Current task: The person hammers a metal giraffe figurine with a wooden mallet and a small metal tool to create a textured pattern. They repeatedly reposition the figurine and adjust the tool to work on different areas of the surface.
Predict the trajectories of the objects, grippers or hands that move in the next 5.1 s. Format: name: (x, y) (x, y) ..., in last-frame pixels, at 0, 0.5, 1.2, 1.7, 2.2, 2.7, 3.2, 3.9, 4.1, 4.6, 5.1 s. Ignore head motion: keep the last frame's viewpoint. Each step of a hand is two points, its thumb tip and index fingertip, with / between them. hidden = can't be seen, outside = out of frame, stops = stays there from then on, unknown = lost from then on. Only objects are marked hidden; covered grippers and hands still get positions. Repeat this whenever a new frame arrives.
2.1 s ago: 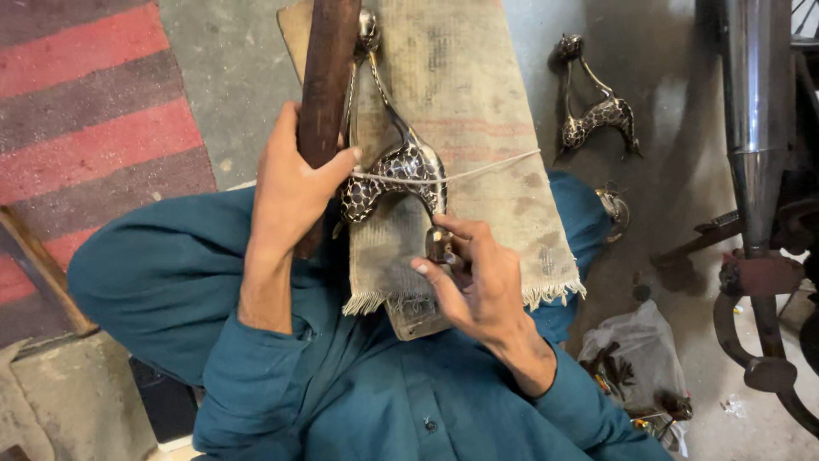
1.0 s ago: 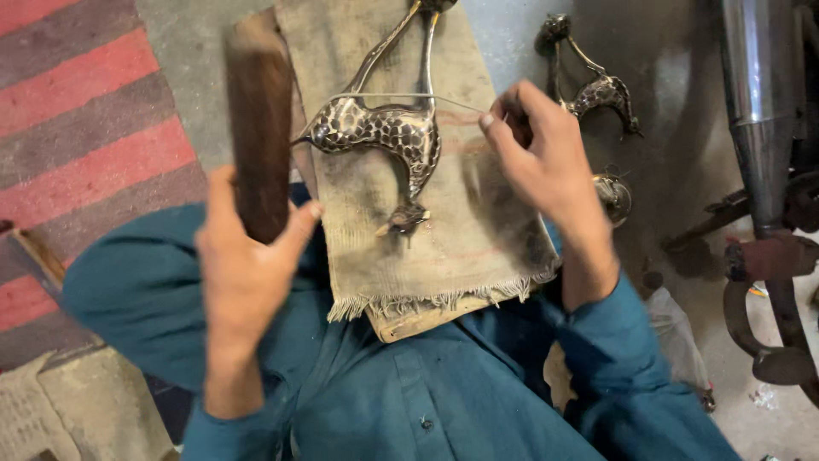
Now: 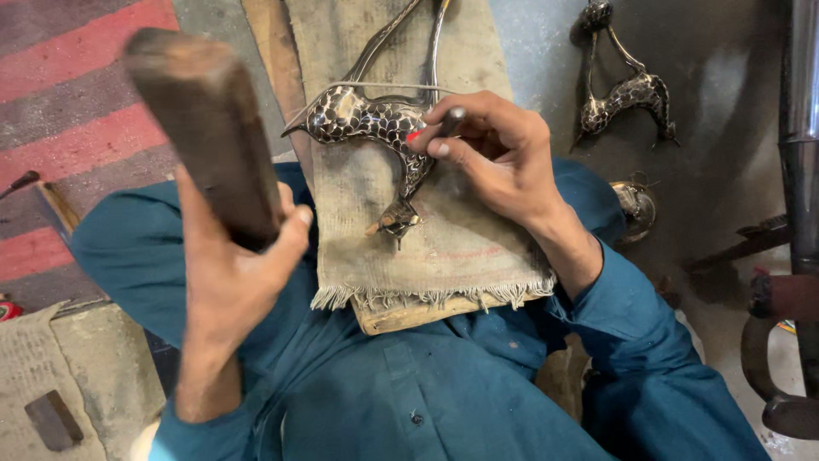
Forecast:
dark wooden mallet stick: (230, 173) (287, 161) (315, 115) (310, 118) (313, 123) (310, 114) (307, 102) (281, 78) (246, 57) (300, 109) (314, 98)
small metal chisel: (443, 132) (433, 133) (432, 149) (437, 142) (435, 155) (400, 132) (434, 137) (426, 122) (423, 113) (441, 117) (443, 133)
left hand: (299, 219)/(237, 161) (264, 226)/(255, 107) (180, 170)/(204, 139) (205, 173)/(220, 144) (223, 163)/(258, 127) unknown
right hand: (436, 141)/(432, 116) (431, 143)/(430, 118) (431, 136)/(433, 113) (432, 139)/(433, 112) (437, 145)/(433, 130) (402, 137)/(391, 115) (434, 137)/(430, 110) (418, 133)/(416, 103) (419, 134)/(412, 106) (436, 133)/(434, 106) (435, 146)/(434, 118)

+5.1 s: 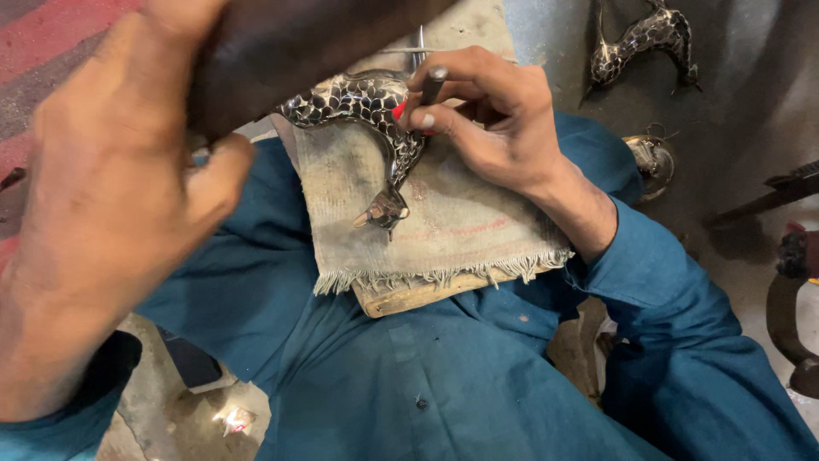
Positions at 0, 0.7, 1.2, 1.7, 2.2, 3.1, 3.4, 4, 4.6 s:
dark wooden mallet stick: (262, 61) (242, 49) (242, 58) (181, 34) (225, 54) (201, 11) (229, 19) (185, 108) (273, 239)
small metal chisel: (429, 95) (415, 91) (410, 100) (381, 95) (407, 104) (407, 68) (415, 82) (495, 37) (448, 60)
left hand: (229, 133)/outside (179, 109)/(226, 11) (152, 110)/(188, 40) (122, 104)/(155, 12) (146, 89)/outside (163, 99)/outside (172, 105)/outside (181, 188)/(140, 81) (276, 290)/(265, 226)
right hand: (421, 111)/(417, 77) (405, 110)/(401, 77) (399, 116)/(399, 93) (382, 116)/(376, 88) (402, 116)/(389, 85) (394, 92)/(396, 58) (407, 106)/(401, 71) (497, 32)/(494, 8) (448, 62)/(446, 35)

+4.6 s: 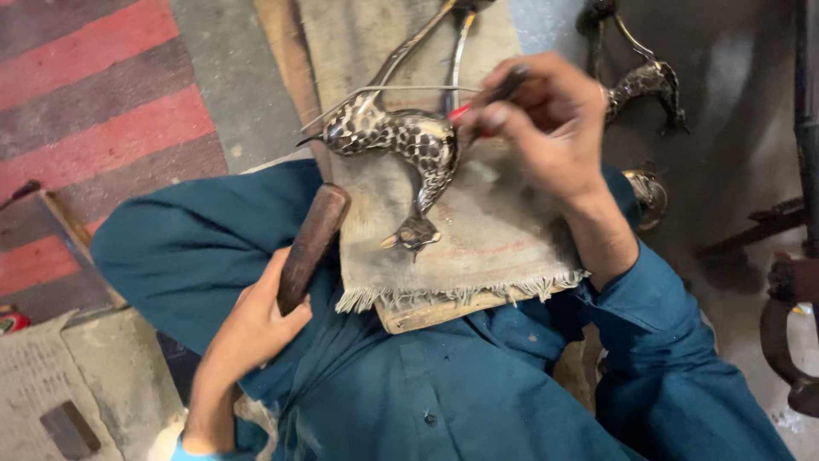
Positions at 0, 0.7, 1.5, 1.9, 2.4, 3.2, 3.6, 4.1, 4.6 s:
dark wooden mallet stick: (307, 256) (293, 284) (293, 284) (293, 284) (293, 284) (263, 195) (314, 116) (342, 79) (274, 78)
small metal chisel: (491, 102) (575, 71) (565, 84) (561, 81) (590, 64) (463, 124) (460, 119) (464, 118) (431, 118)
right hand: (491, 103)/(492, 82) (577, 59)/(582, 50) (541, 61)/(550, 47) (534, 57)/(546, 42) (579, 51)/(592, 27) (459, 142)/(454, 114) (458, 139)/(453, 106) (456, 142)/(452, 107) (440, 139)/(433, 108)

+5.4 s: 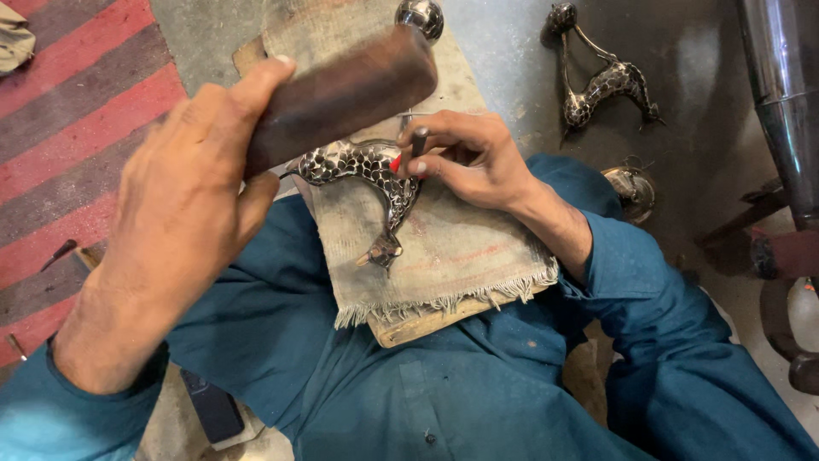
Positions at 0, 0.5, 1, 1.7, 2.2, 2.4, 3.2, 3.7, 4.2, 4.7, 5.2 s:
dark wooden mallet stick: (288, 125) (233, 137) (276, 127) (259, 125) (268, 138) (274, 142) (291, 153) (271, 134) (262, 147) (281, 116) (276, 103)
small metal chisel: (416, 150) (408, 151) (407, 134) (404, 153) (413, 136) (412, 145) (423, 157) (407, 149) (408, 158) (412, 131) (412, 132)
left hand: (258, 157)/(293, 74) (226, 163)/(258, 92) (266, 184)/(253, 64) (249, 177)/(259, 71) (254, 194)/(245, 95) (250, 190)/(254, 91) (257, 160)/(295, 85) (241, 160)/(262, 80) (244, 162)/(268, 86) (258, 169)/(268, 62) (258, 166)/(250, 34)
right hand: (413, 168)/(402, 145) (406, 168)/(394, 148) (406, 154)/(396, 125) (404, 170)/(393, 154) (411, 158)/(401, 131) (410, 165)/(403, 137) (418, 170)/(409, 143) (405, 169)/(395, 143) (406, 176)/(394, 156) (409, 151)/(398, 126) (408, 152)/(399, 130)

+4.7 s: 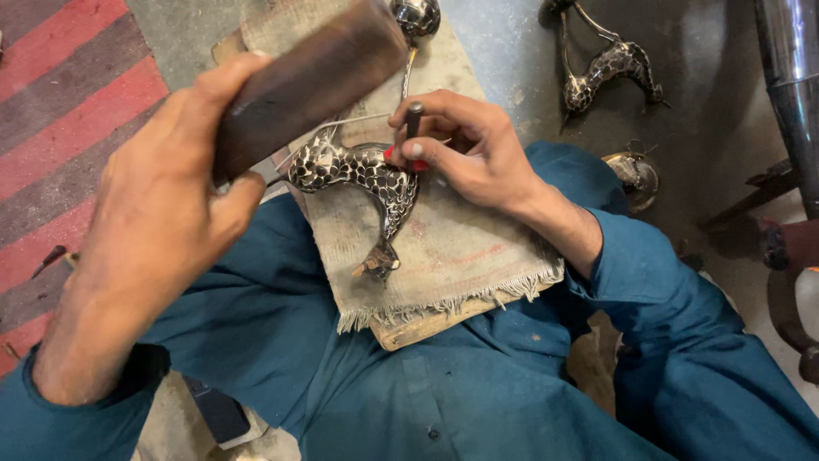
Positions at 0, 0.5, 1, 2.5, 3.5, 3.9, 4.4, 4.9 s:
dark wooden mallet stick: (269, 118) (261, 111) (231, 127) (251, 181) (209, 145) (173, 152) (264, 126) (245, 135)
small metal chisel: (412, 127) (412, 128) (402, 131) (402, 149) (399, 150) (400, 156) (411, 135) (388, 135)
left hand: (247, 176)/(251, 58) (246, 174)/(229, 26) (222, 161)/(245, 51) (243, 189)/(252, 67) (212, 177)/(227, 76) (218, 165)/(256, 57) (225, 174)/(252, 78) (222, 175)/(231, 58)
right hand: (409, 149)/(397, 122) (409, 150)/(399, 126) (402, 154)/(391, 130) (404, 164)/(395, 138) (399, 168)/(396, 155) (398, 169)/(386, 152) (402, 155)/(388, 137) (393, 152)/(380, 124)

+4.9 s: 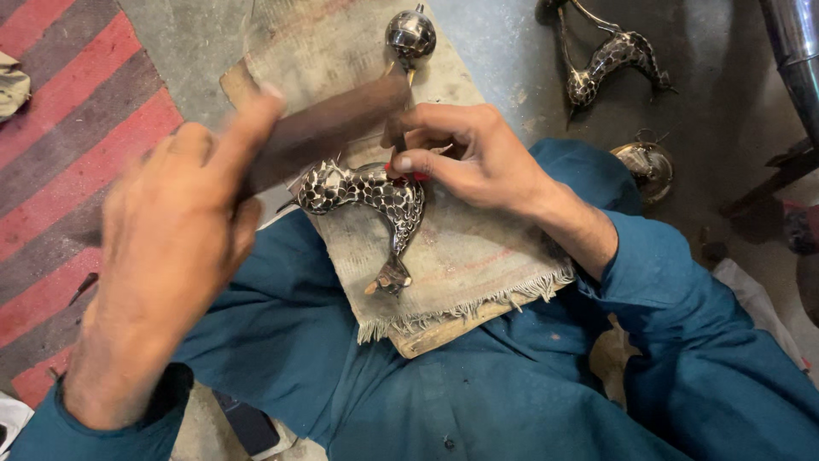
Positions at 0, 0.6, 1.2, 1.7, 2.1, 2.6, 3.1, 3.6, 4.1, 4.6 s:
patterned metal giraffe figurine: (366, 188) (366, 188) (366, 188) (366, 188) (366, 188) (406, 175) stops
dark wooden mallet stick: (271, 154) (278, 158) (240, 169) (322, 314) (268, 332) (268, 332) (268, 332) (274, 346) (201, 341) (138, 397)
small metal chisel: (398, 145) (395, 158) (469, 77) (462, 111) hidden hidden hidden (457, 132) (386, 166) (383, 173)
left hand: (247, 196)/(250, 87) (250, 197)/(255, 91) (235, 242)/(208, 151) (333, 352)/(322, 300) (299, 231)/(266, 197) (336, 245)/(330, 231) (334, 270)/(323, 249) (342, 351)/(327, 328) (340, 309)/(302, 282) (294, 285)/(235, 233)
right hand: (404, 161)/(390, 136) (399, 177)/(379, 156) (460, 93)/(454, 79) (444, 110)/(474, 101) (397, 324)/(426, 241) (485, 272)/(472, 221) (512, 185)/(506, 181) (454, 140)/(451, 120) (392, 186)/(374, 161) (391, 182)/(367, 166)

